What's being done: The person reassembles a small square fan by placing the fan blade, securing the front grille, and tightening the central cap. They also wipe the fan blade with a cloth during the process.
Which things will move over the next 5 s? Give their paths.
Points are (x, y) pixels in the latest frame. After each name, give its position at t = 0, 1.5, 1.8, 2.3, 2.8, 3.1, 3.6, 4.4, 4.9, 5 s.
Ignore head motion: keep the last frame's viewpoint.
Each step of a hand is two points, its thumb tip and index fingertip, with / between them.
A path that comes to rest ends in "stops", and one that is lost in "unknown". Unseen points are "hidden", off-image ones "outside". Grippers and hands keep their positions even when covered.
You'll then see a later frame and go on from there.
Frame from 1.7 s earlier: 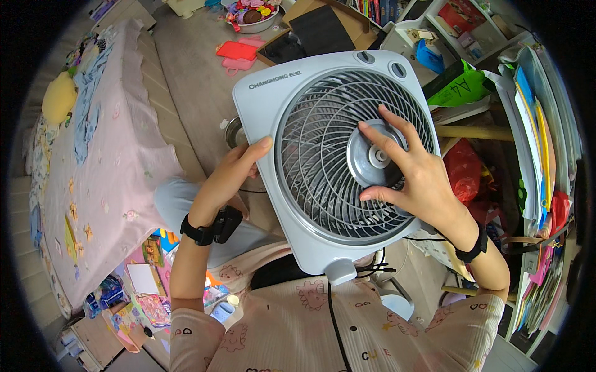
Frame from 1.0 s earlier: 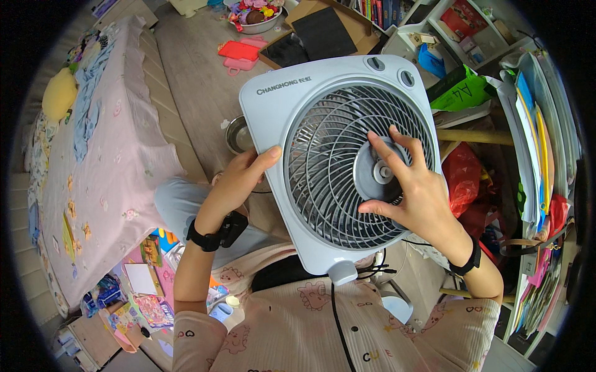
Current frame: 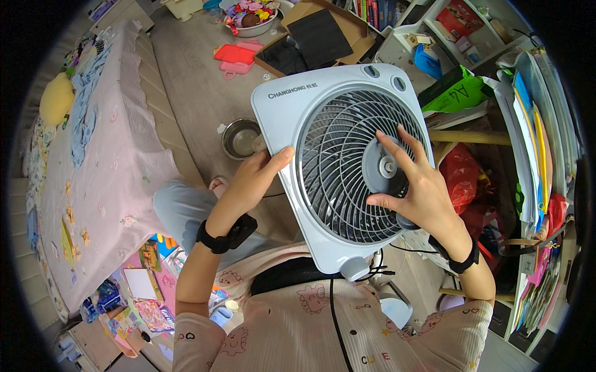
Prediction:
round gray fan grille: (371, 166) (373, 165) (373, 166) (369, 163) (369, 162) (368, 159) (365, 162) (361, 161) stops
round gray central cap: (407, 220) (430, 221) (427, 223) (409, 208) (407, 209) (404, 208) hidden hidden hidden hidden
left hand: (291, 151)/(286, 163) (290, 146)/(286, 163) (292, 147)/(289, 162) (310, 166)/(299, 157) (310, 170)/(299, 160) (307, 169)/(295, 160) (302, 172)/(290, 161) (298, 169)/(290, 161) (294, 168)/(286, 164) (288, 163)/(281, 165)
right hand: (374, 206)/(383, 135) (385, 200)/(390, 137) (379, 202)/(394, 141) (372, 196)/(388, 137) (370, 194)/(385, 131) (368, 188)/(386, 128) (362, 192)/(388, 134) (389, 195)/(397, 149) (380, 191)/(385, 154) (381, 191)/(386, 154)

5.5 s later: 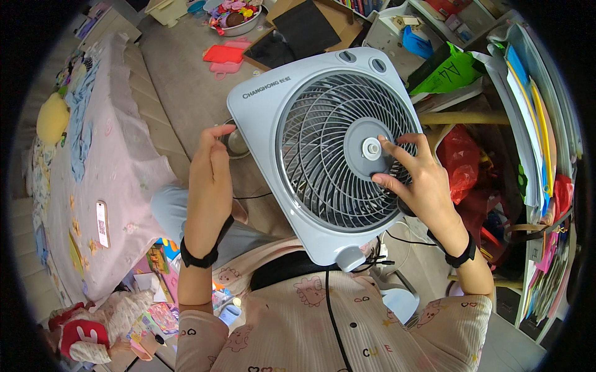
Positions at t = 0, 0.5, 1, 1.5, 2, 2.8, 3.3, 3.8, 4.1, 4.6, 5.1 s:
small metal screw: hidden (353, 166) (361, 168) (359, 171) (360, 152) (357, 153) (359, 157) (359, 156) (348, 167) (348, 153) (353, 157)
left hand: (219, 149)/(233, 135) (358, 166)/(366, 145) (368, 175)/(363, 161) (369, 178)/(364, 164) (366, 158)/(372, 147) (359, 147)/(362, 142) (362, 146)/(366, 141) (356, 146)/(359, 140) (347, 161)/(349, 152) (355, 150)/(363, 143) (360, 152)/(362, 143)
right hand: (378, 180)/(385, 142) (376, 184)/(385, 146) (376, 185)/(385, 146) (376, 185)/(385, 146) (374, 185)/(382, 147) (369, 187)/(378, 146) (368, 186)/(376, 146) (368, 186)/(378, 148) (371, 184)/(385, 148) (362, 187)/(375, 149) (364, 186)/(378, 149)

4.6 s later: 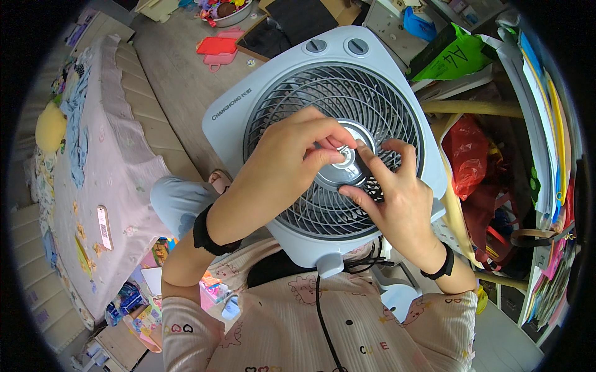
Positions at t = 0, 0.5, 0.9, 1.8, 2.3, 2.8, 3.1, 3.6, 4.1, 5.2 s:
light blue square fan: (324, 149) (325, 148) (326, 150) (327, 148) (327, 148) (326, 148) (328, 148) (330, 151) (327, 151) (294, 66)
round gray fan grille: (336, 152) (339, 151) (339, 151) (338, 151) (337, 151) (337, 151) (342, 151) (351, 151) (346, 149) (296, 54)
small metal screw: (341, 149) (346, 152) (343, 150) (341, 156) (342, 155) (360, 154) (369, 153) (369, 153) (369, 153) hidden
round gray central cap: hidden hidden hidden hidden hidden hidden hidden (391, 218) (454, 199) (397, 72)
left hand: (337, 153)/(348, 144) (344, 155)/(347, 143) (340, 152)/(348, 143) (336, 159)/(340, 153) (328, 174)/(337, 162) (338, 177)/(342, 161) (301, 161)/(269, 121) (270, 171)/(273, 166) (275, 178)/(278, 164) (246, 69)/(255, 74)
right hand: (349, 192)/(364, 149) (351, 191)/(369, 148) (352, 192)/(368, 148) (349, 192)/(364, 147) (348, 192)/(364, 147) (348, 193)/(363, 148) (353, 191)/(368, 149) (371, 191)/(389, 148) (425, 156)/(424, 149) (362, 53)/(370, 61)

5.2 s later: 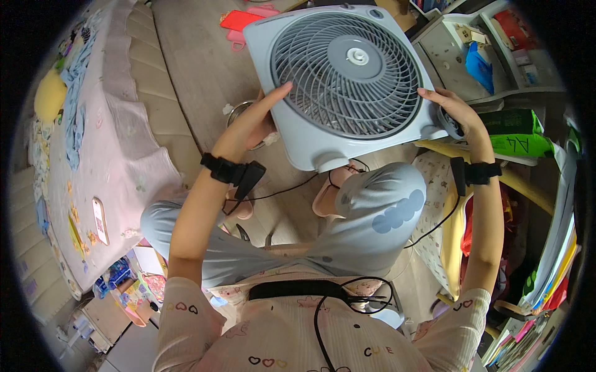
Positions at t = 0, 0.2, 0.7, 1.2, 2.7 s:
light blue square fan: (343, 86) (322, 87) (297, 89) (281, 88) (222, 70)
round gray fan grille: (349, 71) (328, 74) (303, 79) (287, 76) (204, 55)
round gray central cap: (451, 123) (432, 115) (411, 109) (402, 98) (326, 154)
orange and black screwdriver: hidden hidden (293, 137) (293, 137) (310, 147)
left hand: (287, 83)/(293, 82) (266, 96)/(269, 100) (259, 133)/(266, 135) (258, 152)/(255, 137) (171, 140)/(180, 132)
right hand: (424, 93)/(423, 96) (403, 86)/(403, 87) (381, 82)/(383, 86) (368, 72)/(369, 77) (308, 146)/(320, 140)

